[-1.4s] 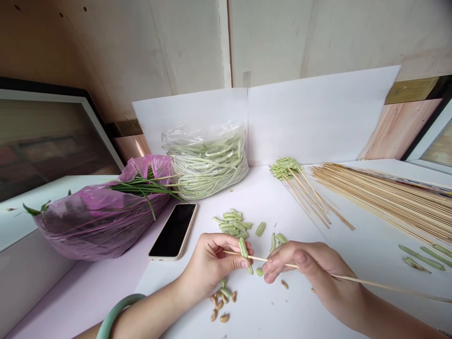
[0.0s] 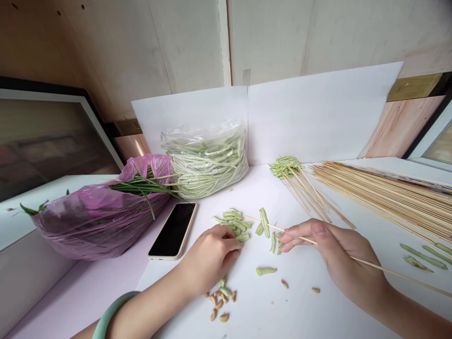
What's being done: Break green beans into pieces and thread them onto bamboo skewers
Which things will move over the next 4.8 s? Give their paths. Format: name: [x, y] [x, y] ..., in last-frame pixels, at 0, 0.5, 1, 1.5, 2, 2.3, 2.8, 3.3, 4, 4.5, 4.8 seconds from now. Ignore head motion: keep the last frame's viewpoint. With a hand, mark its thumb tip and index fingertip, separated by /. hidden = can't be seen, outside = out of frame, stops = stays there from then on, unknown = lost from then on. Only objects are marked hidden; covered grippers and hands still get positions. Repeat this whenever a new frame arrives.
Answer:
bamboo skewer: [340, 254] [341, 256] [335, 269] [336, 271] [335, 271] [335, 271] [337, 272] [338, 274] [338, 253] [338, 260] [334, 265]
long green bean piece: [265, 222] [263, 224] [255, 236] [256, 236] [256, 236] [256, 236] [255, 240] [254, 240] [257, 237] [254, 241] [250, 247]
green bean piece: [236, 241] [235, 225] [234, 224] [232, 222] [229, 223] [230, 224] [231, 227] [232, 229] [235, 233] [236, 238] [242, 246]
left hand: [234, 251]/[249, 250] [237, 235]/[235, 229] [240, 230]/[240, 223] [238, 229]/[234, 223] [238, 231]/[229, 226] [239, 232]/[229, 227] [240, 238]/[230, 233] [240, 239]/[231, 237] [239, 233]/[237, 229] [245, 239]/[239, 234] [252, 251]/[243, 242]
right hand: [309, 220]/[286, 238] [307, 224]/[284, 241] [299, 240]/[278, 262] [298, 243]/[276, 259] [299, 241]/[279, 262] [299, 240]/[277, 258] [297, 242]/[275, 261] [296, 242]/[272, 261] [300, 226]/[282, 248] [298, 230]/[279, 253] [293, 235]/[274, 258]

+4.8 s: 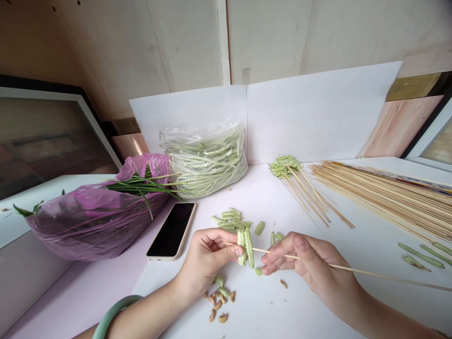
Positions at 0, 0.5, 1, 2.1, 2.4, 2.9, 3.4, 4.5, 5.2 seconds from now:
bamboo skewer: [333, 266] [335, 254] [341, 242] [332, 254] [333, 253] [334, 255] [335, 260] [330, 261] [325, 265]
long green bean piece: [249, 248] [252, 239] [265, 219] [254, 231] [255, 231] [254, 233] [252, 236] [248, 243] [253, 254]
green bean piece: [241, 247] [244, 238] [258, 218] [248, 229] [248, 229] [247, 231] [245, 234] [242, 242] [247, 252]
green bean piece: hidden hidden [231, 232] [230, 225] [230, 226] [229, 224] [232, 226] [235, 238] [240, 248]
left hand: [250, 252]/[241, 242] [244, 243]/[239, 229] [222, 238]/[237, 237] [234, 226]/[234, 217] [235, 225]/[235, 217] [233, 226]/[231, 217] [237, 233]/[234, 220] [247, 251]/[237, 231] [253, 262]/[242, 240]
right hand: [292, 236]/[273, 259] [298, 225]/[279, 247] [310, 212]/[287, 227] [298, 224]/[277, 243] [295, 224]/[276, 242] [295, 224]/[275, 244] [293, 227]/[273, 248] [290, 233]/[272, 256] [285, 238]/[267, 264]

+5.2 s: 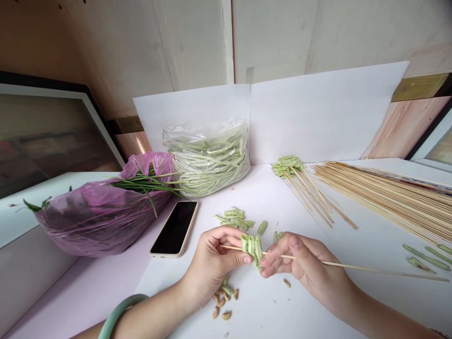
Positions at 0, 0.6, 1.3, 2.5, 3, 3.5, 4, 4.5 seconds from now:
bamboo skewer: [332, 264] [349, 234] [345, 239] [339, 250] [339, 250] [336, 253] [331, 255] [343, 235]
long green bean piece: [258, 252] [285, 222] [279, 230] [274, 233] [273, 234] [270, 237] [264, 244] [282, 222]
green bean piece: [252, 250] [278, 220] [273, 227] [267, 232] [266, 233] [263, 237] [257, 244] [275, 220]
green bean piece: [245, 246] [271, 218] [266, 225] [260, 230] [260, 231] [257, 236] [251, 243] [268, 217]
short green bean piece: hidden hidden [231, 234] [235, 225] [234, 225] [237, 230] [244, 240] [261, 217]
left hand: [258, 260]/[247, 238] [223, 227]/[234, 222] [222, 238]/[234, 238] [240, 227]/[235, 220] [241, 227]/[235, 220] [245, 237]/[239, 230] [253, 249]/[247, 237] [227, 227]/[233, 218]
right hand: [290, 236]/[273, 262] [322, 204]/[299, 222] [312, 211]/[293, 233] [313, 222]/[289, 242] [310, 223]/[288, 243] [304, 227]/[286, 251] [294, 227]/[278, 251] [317, 208]/[296, 224]

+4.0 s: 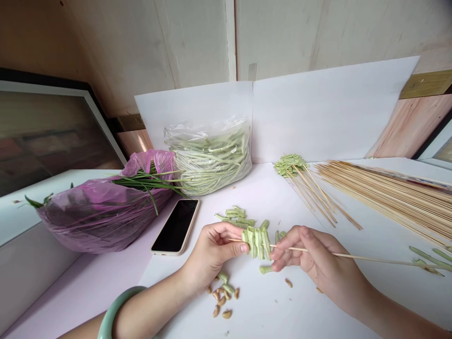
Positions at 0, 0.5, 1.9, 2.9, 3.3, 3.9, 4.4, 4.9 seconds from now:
bamboo skewer: [335, 255] [349, 236] [342, 246] [344, 250] [344, 252] [345, 248] [349, 243] [347, 242]
long green bean piece: [266, 243] [285, 221] [275, 231] [274, 233] [271, 237] [269, 237] [277, 228] [277, 227]
green bean piece: [258, 243] [278, 219] [268, 229] [267, 232] [265, 237] [263, 237] [271, 226] [270, 225]
green bean piece: [252, 242] [270, 216] [262, 227] [260, 230] [258, 236] [256, 236] [264, 224] [263, 224]
short green bean piece: [246, 239] [263, 215] [255, 226] [253, 229] [251, 234] [249, 234] [257, 223] [257, 222]
short green bean piece: hidden hidden [237, 223] [238, 226] [243, 232] [244, 234] [252, 222] [252, 221]
left hand: [254, 248]/[248, 236] [228, 225]/[234, 216] [240, 225]/[238, 220] [243, 228]/[239, 225] [249, 237]/[242, 231] [247, 235]/[242, 230] [218, 226]/[230, 211] [219, 232]/[230, 214]
right hand: [297, 226]/[281, 251] [322, 207]/[299, 223] [311, 216]/[289, 236] [309, 221]/[289, 243] [304, 224]/[286, 246] [301, 220]/[286, 243] [311, 213]/[290, 231] [310, 213]/[289, 232]

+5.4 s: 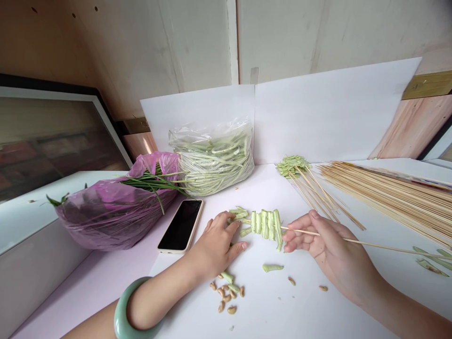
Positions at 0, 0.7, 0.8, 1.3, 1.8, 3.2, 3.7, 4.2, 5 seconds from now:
bamboo skewer: [344, 239] [340, 238] [342, 238] [344, 238] [343, 238] [341, 240] [342, 244] [340, 245] [337, 248]
long green bean piece: [278, 228] [277, 227] [278, 227] [279, 227] [279, 229] [278, 230] [277, 234] [275, 237] [272, 238]
green bean piece: [271, 226] [271, 224] [271, 224] [272, 225] [272, 227] [271, 229] [270, 233] [268, 236] [265, 238]
green bean piece: [265, 224] [264, 222] [264, 223] [265, 224] [266, 225] [265, 228] [263, 232] [261, 236] [260, 237]
short green bean piece: [258, 223] [258, 221] [258, 222] [259, 223] [259, 224] [258, 227] [256, 230] [255, 235] [254, 237]
short green bean piece: [254, 221] [253, 221] [253, 221] [253, 222] [254, 224] [253, 226] [251, 231] [249, 235] [249, 237]
green bean piece: hidden hidden hidden [237, 218] [235, 223] [242, 225] [243, 229] [244, 234] [244, 236]
left hand: [248, 244]/[245, 226] [252, 253]/[251, 231] [252, 252]/[250, 228] [248, 244]/[246, 228] [235, 228]/[239, 229] [244, 227]/[236, 221] [250, 232]/[241, 225] [254, 240]/[242, 231] [255, 240]/[242, 234]
right hand: [308, 211]/[290, 230] [307, 210]/[289, 227] [308, 210]/[290, 227] [310, 211]/[292, 229] [312, 210]/[295, 231] [310, 214]/[295, 235] [309, 217]/[293, 239] [304, 220]/[292, 244] [300, 223]/[289, 249]

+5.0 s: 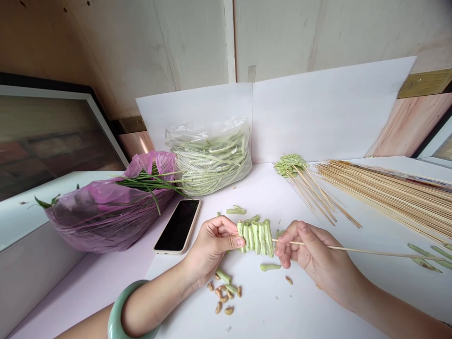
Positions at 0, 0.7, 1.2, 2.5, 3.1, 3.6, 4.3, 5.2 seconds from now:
bamboo skewer: [333, 248] [316, 244] [311, 236] [289, 216] [318, 173] [321, 181] [325, 192] [325, 192]
long green bean piece: [268, 238] [261, 241] [256, 235] [240, 220] [291, 140] [294, 150] [296, 163] [296, 163]
green bean piece: [262, 238] [255, 240] [250, 235] [236, 219] [289, 138] [291, 148] [294, 161] [294, 161]
green bean piece: [256, 237] [243, 239] [238, 235] [226, 220] [292, 133] [293, 145] [294, 159] [294, 159]
short green bean piece: [251, 237] [238, 237] [232, 232] [222, 219] [289, 131] [290, 143] [292, 158] [292, 158]
short green bean piece: [246, 237] [234, 236] [228, 232] [217, 219] [286, 129] [288, 142] [290, 157] [290, 157]
green bean piece: [241, 236] [229, 235] [223, 231] [213, 219] [283, 128] [285, 141] [287, 156] [287, 156]
left hand: [252, 241]/[238, 234] [255, 246]/[249, 233] [250, 236]/[248, 234] [236, 220]/[235, 219] [236, 214]/[225, 204] [236, 215]/[226, 206] [231, 215]/[219, 199] [221, 233]/[233, 219]
right hand: [297, 222]/[285, 250] [285, 222]/[276, 245] [283, 231]/[283, 235] [295, 213]/[311, 229] [323, 188]/[323, 183] unknown

